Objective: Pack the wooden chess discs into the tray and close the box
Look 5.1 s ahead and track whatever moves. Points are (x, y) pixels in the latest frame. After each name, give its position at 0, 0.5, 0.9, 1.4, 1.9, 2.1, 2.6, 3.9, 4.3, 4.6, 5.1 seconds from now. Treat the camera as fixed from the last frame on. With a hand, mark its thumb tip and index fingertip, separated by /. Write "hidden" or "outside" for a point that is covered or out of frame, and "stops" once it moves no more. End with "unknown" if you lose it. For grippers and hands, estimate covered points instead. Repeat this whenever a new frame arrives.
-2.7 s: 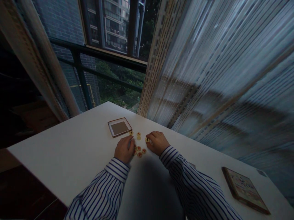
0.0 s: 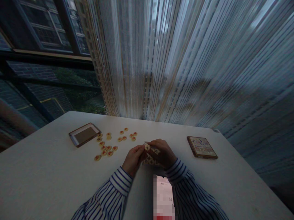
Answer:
round wooden chess disc with black character: (147, 147) (153, 139) (154, 140) (154, 142) (153, 145) stops
left hand: (147, 146)/(149, 149) (137, 142)/(139, 144) (139, 145)/(141, 146) (139, 145)/(140, 146) stops
right hand: (148, 151)/(146, 145) (154, 141)/(153, 137) (155, 143)/(154, 139) (154, 145)/(153, 141) (153, 147)/(152, 144) (153, 146)/(152, 144) (153, 147)/(152, 145) (153, 147)/(152, 145) (154, 147)/(152, 144) (155, 147)/(153, 144) (155, 147)/(156, 146)

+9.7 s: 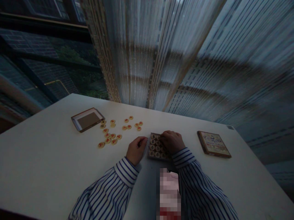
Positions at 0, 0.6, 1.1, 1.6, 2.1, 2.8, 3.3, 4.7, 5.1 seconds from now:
left hand: (147, 140)/(148, 140) (147, 139)/(148, 140) (147, 141)/(148, 140) (149, 143)/(150, 142) (149, 143)/(150, 142) (152, 159)/(153, 145) (149, 156)/(151, 146) (139, 157)/(140, 156) (137, 155)/(138, 155)
right hand: (161, 138)/(160, 138) (161, 138)/(160, 138) (164, 136)/(164, 136) (161, 138)/(159, 136) (160, 139)/(158, 137) (172, 157)/(171, 145) (172, 159)/(170, 149) (171, 158)/(169, 159) (173, 157)/(170, 156)

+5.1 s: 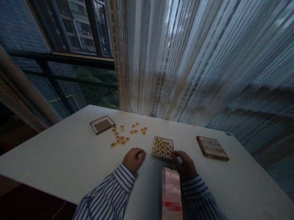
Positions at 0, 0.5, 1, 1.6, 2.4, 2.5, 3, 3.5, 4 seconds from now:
left hand: (144, 153)/(144, 153) (142, 152)/(143, 152) (143, 154)/(145, 155) (146, 158)/(148, 157) (116, 133)/(115, 132) (114, 132)/(113, 130) (115, 130)/(112, 129) (115, 129)/(113, 129) (115, 126)/(114, 124)
right hand: (174, 154)/(171, 154) (174, 154)/(172, 151) (174, 154)/(173, 152) (171, 155)/(171, 153) (150, 144)/(150, 143) (147, 143)/(146, 142) (129, 137)/(129, 137) (129, 135)/(128, 135) (131, 135)/(131, 134)

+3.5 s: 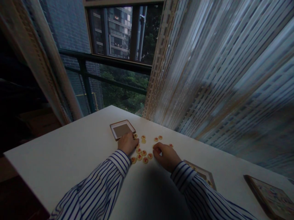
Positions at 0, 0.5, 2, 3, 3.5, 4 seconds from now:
round wooden chess disc with black character: (135, 137) (135, 135) (177, 156) (194, 166) (194, 170) (194, 169)
left hand: (137, 139)/(134, 138) (139, 135)/(138, 133) (181, 163)/(178, 151) (201, 174)/(191, 161) (201, 176)/(194, 166) (200, 176)/(194, 166)
right hand: (155, 152)/(153, 151) (158, 153)/(156, 151) (192, 167)/(187, 165) (203, 175)/(197, 167) (205, 178)/(200, 171) (205, 179)/(200, 170)

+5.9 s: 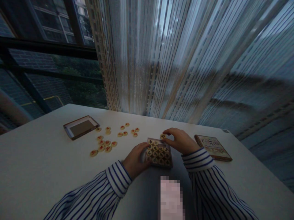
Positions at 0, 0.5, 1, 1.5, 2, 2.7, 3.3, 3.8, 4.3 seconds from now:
round wooden chess disc with black character: (163, 137) (163, 140) (163, 142) (162, 142) stops
right hand: (163, 139)/(162, 135) (164, 141)/(163, 138) (163, 144)/(163, 141) (163, 144)/(162, 142) (164, 145)/(162, 142) (163, 145)/(161, 142) (164, 145)/(161, 142) (164, 144)/(159, 142) (164, 144)/(159, 143)

